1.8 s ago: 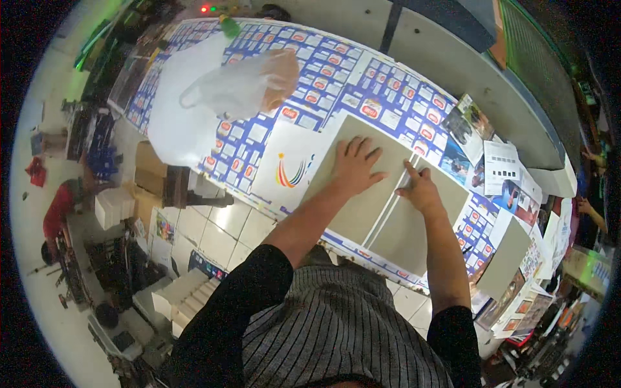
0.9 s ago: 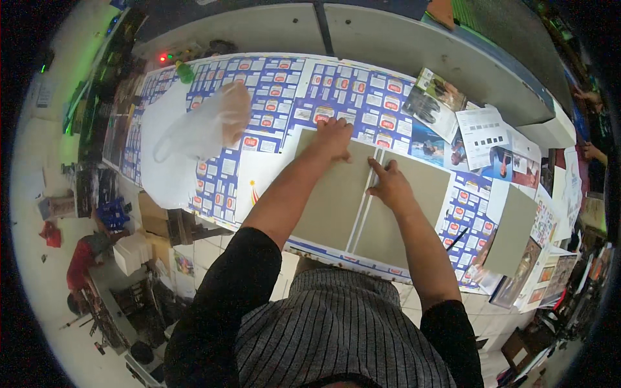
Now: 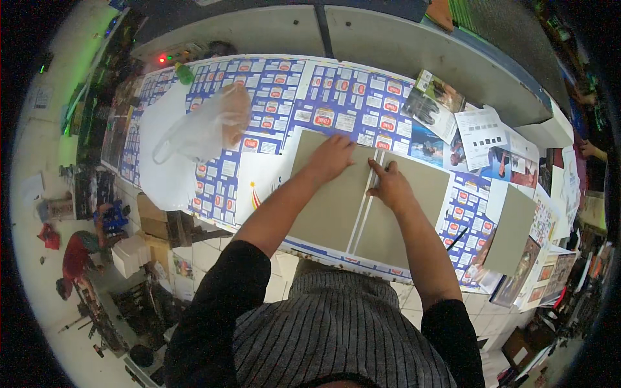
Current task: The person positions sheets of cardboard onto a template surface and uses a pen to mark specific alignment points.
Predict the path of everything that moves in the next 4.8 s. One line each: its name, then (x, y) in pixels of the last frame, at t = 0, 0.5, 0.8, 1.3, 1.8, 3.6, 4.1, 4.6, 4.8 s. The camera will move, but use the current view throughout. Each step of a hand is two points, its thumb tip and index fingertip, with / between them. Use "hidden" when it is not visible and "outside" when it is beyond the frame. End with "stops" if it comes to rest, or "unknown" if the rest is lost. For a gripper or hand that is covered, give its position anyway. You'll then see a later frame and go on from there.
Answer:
loose grey-green cardboard sheet: (510, 231) (510, 231) (510, 231) (510, 231) (510, 231) (514, 234) (533, 233) (389, 96) (314, 91)
black pen: (457, 239) (457, 239) (457, 239) (457, 239) (457, 239) (508, 278) (524, 281) (457, 107) (358, 68)
left hand: (350, 161)/(353, 142) (351, 161)/(351, 141) (351, 162)/(350, 147) (350, 166)/(349, 149) (340, 195)/(333, 176) (341, 192)/(338, 178) (341, 195)/(335, 181) (347, 199)/(340, 180) (346, 201)/(340, 182)
right hand: (371, 193)/(372, 157) (371, 195)/(372, 158) (372, 195)/(373, 158) (371, 191)/(380, 158) (371, 187)/(386, 158) (506, 266)/(507, 287) (508, 268)/(513, 267) (465, 118)/(463, 103) (368, 71)/(367, 60)

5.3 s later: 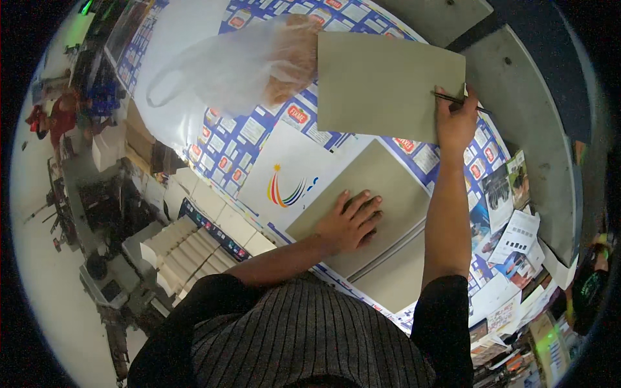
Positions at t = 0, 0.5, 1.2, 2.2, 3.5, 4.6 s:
loose grey-green cardboard sheet: (390, 85) (385, 88) (386, 89) (378, 97) stops
black pen: (460, 102) (459, 103) (392, 167) (386, 170) (408, 174) (382, 155)
left hand: (373, 235)/(378, 211) (373, 235)/(377, 214) (363, 225)/(369, 208) (366, 129)/(382, 121) (364, 153)/(384, 120) (356, 152)/(384, 123)
right hand: (440, 88)/(467, 85) (434, 89)/(466, 87) (382, 167)/(381, 154) (369, 171)/(372, 163) (426, 216)/(445, 178) (365, 149)/(374, 151)

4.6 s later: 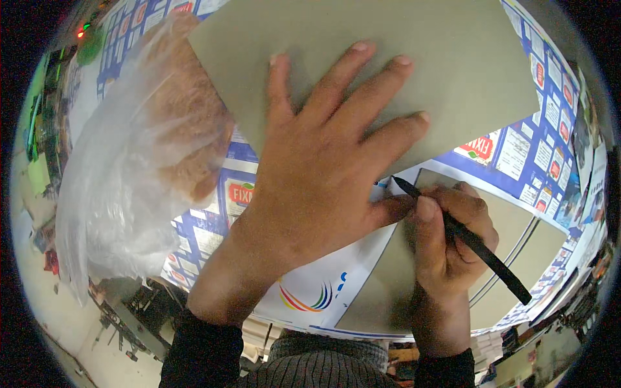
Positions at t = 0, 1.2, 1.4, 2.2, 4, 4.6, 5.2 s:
loose grey-green cardboard sheet: (364, 73) (366, 69) (366, 69) (366, 69) (187, 306) (250, 284) (276, 271)
black pen: (462, 236) (465, 231) (480, 228) (495, 222) (443, 131) (480, 180) (370, 306)
left hand: (388, 198)/(416, 121) (398, 199)/(414, 124) (396, 197)/(415, 125) (396, 200)/(412, 123) (178, 373)/(165, 363) (212, 327)/(209, 317) (237, 308)/(236, 299)
right hand: (406, 197)/(424, 194) (407, 193)/(432, 194) (433, 187)/(449, 192) (464, 181)/(467, 180) (416, 110)/(444, 105) (436, 167)/(473, 150) (347, 303)/(357, 302)

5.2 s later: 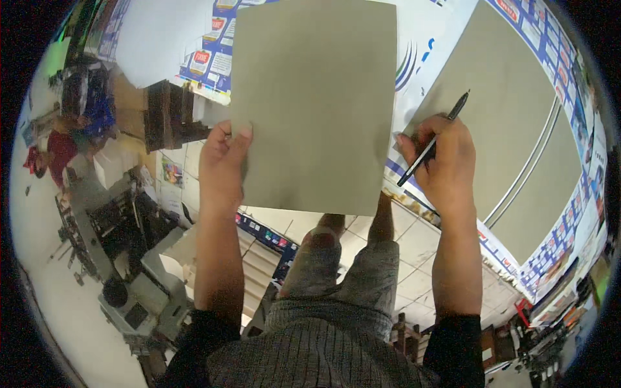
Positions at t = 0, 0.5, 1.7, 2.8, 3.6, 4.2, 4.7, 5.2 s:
loose grey-green cardboard sheet: (312, 107) (303, 122) (310, 124) stops
black pen: (434, 138) (426, 138) (428, 138) (448, 164) (437, 158) (443, 174) (429, 126) (443, 58)
grey-green cardboard cover panel: (485, 116) (485, 116) (485, 116) (485, 116) (485, 116) (485, 116) (485, 116) (489, 96)
left hand: (247, 125)/(249, 120) (246, 151)/(245, 148) (365, 194)/(367, 127) unknown
right hand: (401, 140)/(421, 125) (382, 160)/(416, 124) (383, 164)/(417, 123) (417, 140)/(417, 133) (405, 143)/(412, 134) (407, 161)/(415, 158) (394, 132)/(408, 140) (397, 45)/(399, 47)

